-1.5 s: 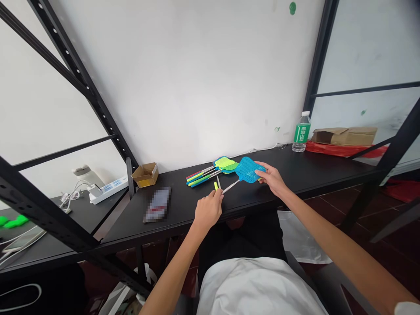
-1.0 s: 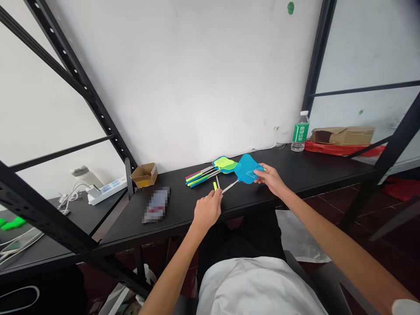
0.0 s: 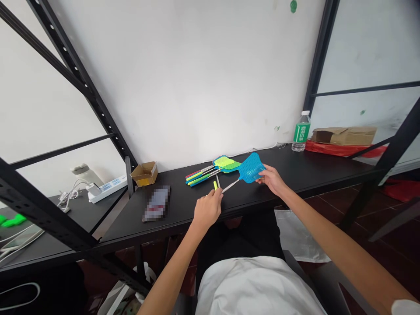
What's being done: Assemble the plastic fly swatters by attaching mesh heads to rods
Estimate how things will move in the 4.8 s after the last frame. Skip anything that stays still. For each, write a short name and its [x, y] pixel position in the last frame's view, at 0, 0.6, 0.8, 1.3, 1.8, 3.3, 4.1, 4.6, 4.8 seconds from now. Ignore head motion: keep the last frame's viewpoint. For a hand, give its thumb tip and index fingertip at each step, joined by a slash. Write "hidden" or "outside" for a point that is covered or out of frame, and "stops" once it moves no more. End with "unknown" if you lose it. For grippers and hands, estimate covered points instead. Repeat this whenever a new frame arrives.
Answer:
right hand: [258, 173]/[258, 172] [258, 174]/[259, 173] [258, 175]/[259, 174] [258, 175]/[259, 175] [258, 174]/[259, 174] [253, 178]/[254, 178] stops

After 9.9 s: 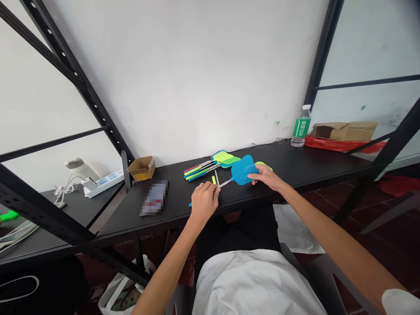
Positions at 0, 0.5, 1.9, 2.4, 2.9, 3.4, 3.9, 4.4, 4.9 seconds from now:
right hand: [248, 176]/[250, 176] [249, 174]/[246, 169] [249, 173]/[250, 175] [248, 175]/[246, 171] [257, 161]/[249, 157] [254, 168]/[249, 163] [253, 168]/[250, 164] [252, 167]/[251, 168] [254, 165]/[248, 164]

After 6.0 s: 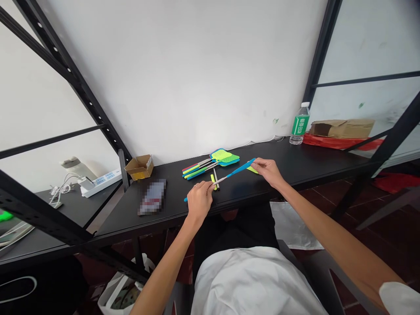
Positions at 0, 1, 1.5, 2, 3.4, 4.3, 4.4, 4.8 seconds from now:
blue mesh swatter head: [242, 167] [255, 156] [250, 159] [252, 157] [240, 162] [243, 166] stops
metal rod with blue handle: [214, 183] [214, 170] [212, 172] [213, 175] [209, 176] stops
left hand: [213, 185]/[214, 185] [193, 177]/[199, 182] [194, 177]/[198, 187] [197, 178]/[199, 185] [194, 178]/[196, 180] stops
right hand: [252, 164]/[249, 166] [257, 160]/[254, 160] [252, 162]/[251, 164] [254, 163]/[252, 163] [249, 164]/[246, 161] [250, 167]/[245, 163] [250, 166]/[246, 166] [250, 165]/[254, 174]

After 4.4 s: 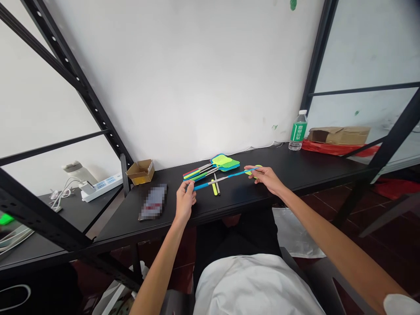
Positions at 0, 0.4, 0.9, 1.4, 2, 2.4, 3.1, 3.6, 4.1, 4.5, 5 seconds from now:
blue mesh swatter head: [243, 172] [244, 174] [248, 172] [246, 170] [223, 155] [226, 161] stops
metal rod with blue handle: [210, 183] [211, 184] [216, 185] [216, 186] [202, 166] [204, 169] [203, 172] stops
bare metal rod: [217, 183] [217, 183] [217, 183] [217, 183] [217, 183] [217, 183] [217, 183] [218, 182] [224, 183] [228, 185] [229, 191]
left hand: [194, 182]/[194, 185] [196, 183]/[195, 184] [210, 191]/[209, 188] [211, 192]/[212, 189] [196, 169]/[197, 168] [198, 171]/[199, 169] [225, 191]/[223, 184] [218, 197]/[223, 195] [214, 199]/[222, 201] [217, 200]/[223, 200] [213, 196]/[222, 195]
right hand: [250, 172]/[246, 171] [251, 171]/[255, 179] [255, 165]/[253, 169] [255, 164]/[250, 166] [258, 161]/[251, 163] [258, 161]/[250, 164] [254, 165]/[247, 169] [250, 168]/[244, 171] [246, 179]/[241, 175] [246, 180]/[240, 175] [243, 185]/[238, 182]

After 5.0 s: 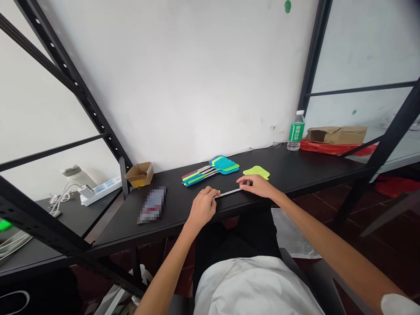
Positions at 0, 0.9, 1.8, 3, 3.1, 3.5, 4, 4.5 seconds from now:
bare metal rod: [228, 192] [230, 193] [233, 184] [237, 180] [235, 182] [233, 187] stops
left hand: [212, 198]/[221, 196] [217, 197]/[218, 198] stops
right hand: [242, 186]/[237, 183] [240, 190]/[240, 190] [244, 175]/[248, 183] [248, 169]/[252, 180] [247, 171]/[251, 181] [244, 174]/[253, 185] [244, 176]/[245, 179] [247, 174]/[244, 176]

